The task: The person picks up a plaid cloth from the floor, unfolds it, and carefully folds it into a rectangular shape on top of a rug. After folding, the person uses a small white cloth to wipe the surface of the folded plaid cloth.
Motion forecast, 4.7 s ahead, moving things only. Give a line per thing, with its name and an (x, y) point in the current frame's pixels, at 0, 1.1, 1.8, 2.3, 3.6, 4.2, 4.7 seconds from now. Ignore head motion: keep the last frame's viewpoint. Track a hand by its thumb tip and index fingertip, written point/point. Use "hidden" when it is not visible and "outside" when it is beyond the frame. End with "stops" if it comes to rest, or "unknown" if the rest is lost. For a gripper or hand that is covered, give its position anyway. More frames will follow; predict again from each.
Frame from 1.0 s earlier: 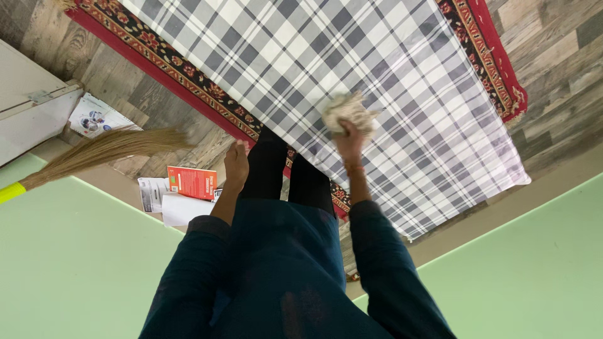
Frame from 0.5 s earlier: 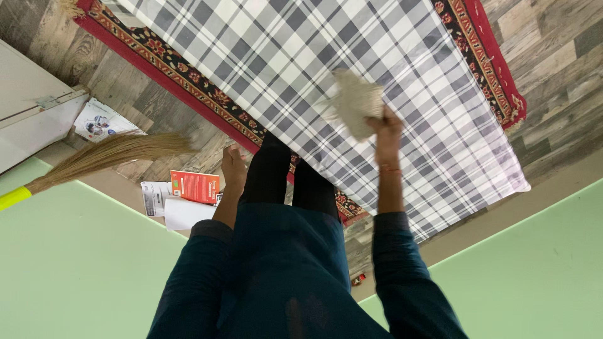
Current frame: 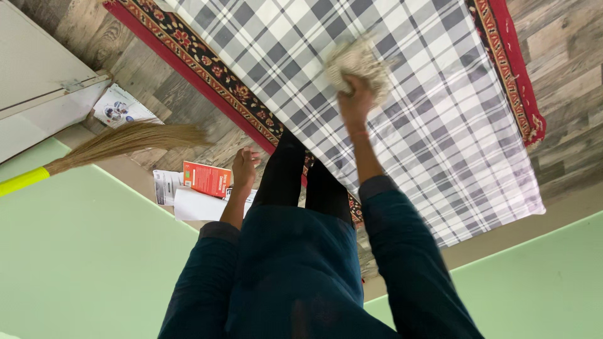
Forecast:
small beige knitted cloth with fringe: (357, 70) (286, 23) (449, 100) outside (208, 46) (323, 140) (358, 309)
left hand: (247, 150)/(252, 148) (218, 143)/(227, 141) (237, 103)/(245, 98) (171, 44)/(197, 49) (187, 61)/(209, 69) (222, 94)/(234, 93) (365, 288)/(352, 280)
right hand: (342, 93)/(343, 77) (282, 58)/(277, 40) (446, 92)/(452, 87) (253, 0)/outside (201, 76)/(201, 61) (322, 152)/(328, 154) (364, 327)/(368, 310)

